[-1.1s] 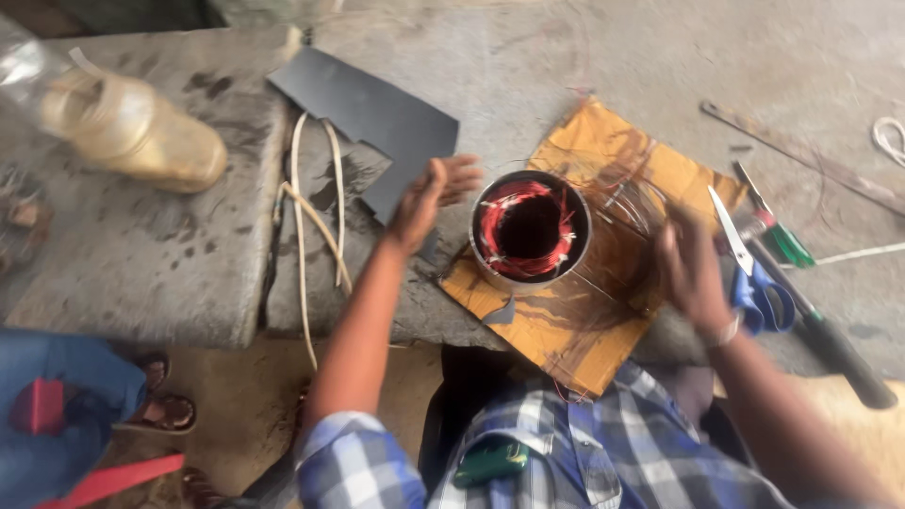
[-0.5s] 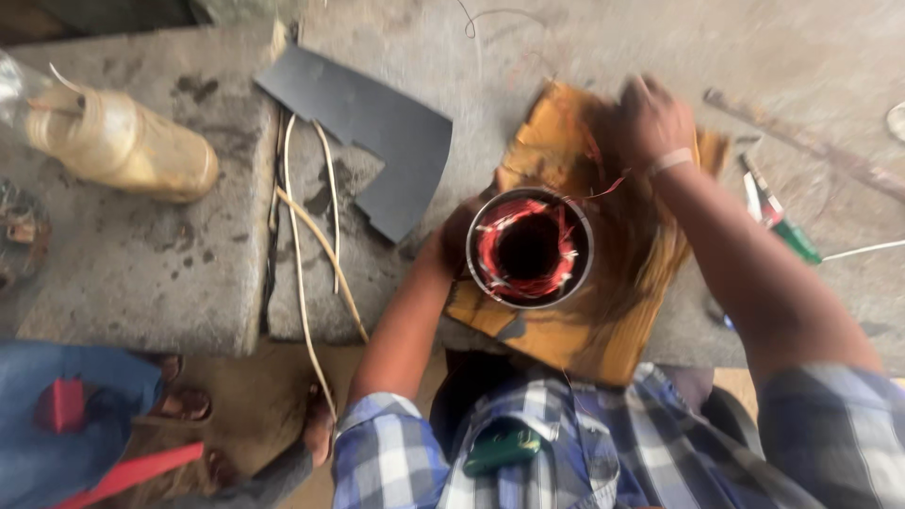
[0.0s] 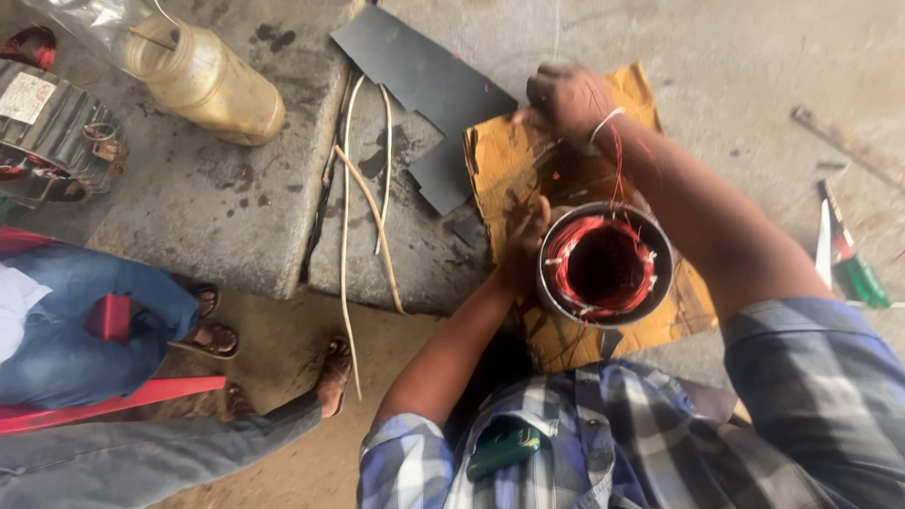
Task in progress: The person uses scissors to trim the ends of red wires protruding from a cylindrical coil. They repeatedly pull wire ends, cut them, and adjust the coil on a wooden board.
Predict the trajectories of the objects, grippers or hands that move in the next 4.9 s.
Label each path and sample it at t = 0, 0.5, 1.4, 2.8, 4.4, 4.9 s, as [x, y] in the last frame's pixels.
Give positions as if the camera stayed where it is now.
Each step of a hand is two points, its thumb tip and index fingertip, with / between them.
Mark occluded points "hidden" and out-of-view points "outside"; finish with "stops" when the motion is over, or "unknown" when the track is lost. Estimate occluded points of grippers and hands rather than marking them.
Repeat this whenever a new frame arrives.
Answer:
smartphone in green case: [503, 450] [503, 450] [503, 450] [503, 450] [493, 473] [482, 431]
left hand: [538, 199]/[589, 218] [591, 242]/[584, 204] [581, 202]/[592, 206] [560, 193]/[555, 199] [460, 485]/[544, 454] [423, 453]/[502, 388]
right hand: [503, 119]/[532, 96] [896, 20]/[864, 24] [773, 178]/[759, 192] outside/[855, 164] unknown

